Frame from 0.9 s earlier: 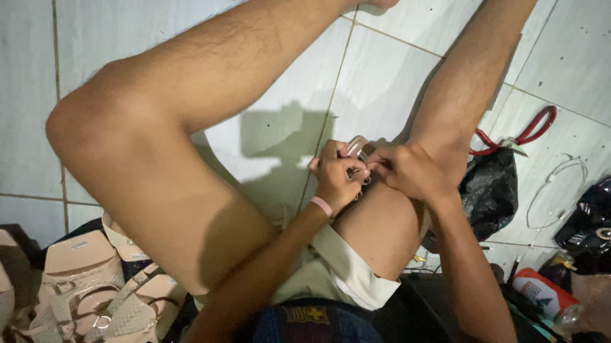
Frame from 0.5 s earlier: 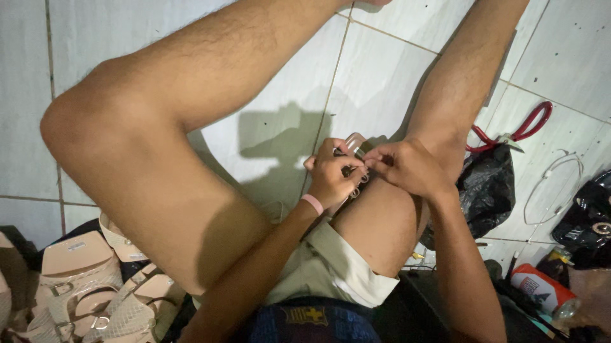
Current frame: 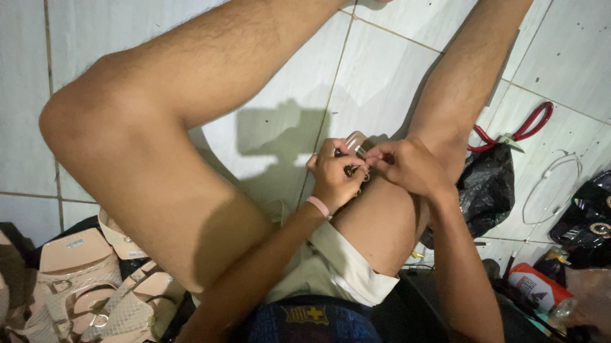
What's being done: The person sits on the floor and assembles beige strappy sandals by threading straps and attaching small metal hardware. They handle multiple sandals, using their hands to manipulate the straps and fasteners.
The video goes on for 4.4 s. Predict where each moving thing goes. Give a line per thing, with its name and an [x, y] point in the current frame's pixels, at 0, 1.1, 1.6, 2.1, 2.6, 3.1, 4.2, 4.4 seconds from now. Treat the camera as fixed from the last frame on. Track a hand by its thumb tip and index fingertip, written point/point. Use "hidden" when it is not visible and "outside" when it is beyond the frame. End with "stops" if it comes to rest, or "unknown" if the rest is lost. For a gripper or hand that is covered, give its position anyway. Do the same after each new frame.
brown lace-up sandal: [351, 173] [351, 175] [353, 174] [353, 175] [352, 175] [351, 175] [343, 186] [340, 188]
left hand: [367, 170]/[365, 165] [369, 169]/[365, 164] [369, 176]/[365, 170] [368, 175]/[364, 170] [368, 175]/[363, 168] [368, 175]/[362, 168] [362, 154]/[364, 149] [369, 152]/[371, 151]
right hand: [374, 164]/[370, 156] [374, 164]/[369, 157] [373, 168]/[370, 160] [373, 168]/[370, 163] [371, 167]/[369, 162] [370, 164]/[369, 160] [383, 174]/[378, 146] [373, 190]/[378, 175]

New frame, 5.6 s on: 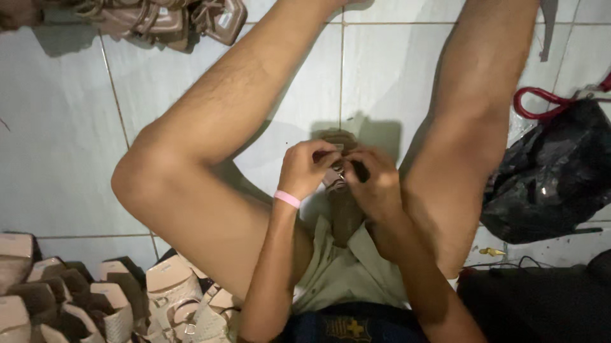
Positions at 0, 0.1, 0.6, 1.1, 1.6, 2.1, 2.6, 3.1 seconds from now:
left hand: [336, 155]/[334, 148] [332, 156]/[332, 150] [324, 161]/[325, 158] [324, 159]/[324, 154] [321, 160]/[321, 159] [320, 162]/[321, 159] [323, 163]/[324, 159] [325, 160]/[324, 157]

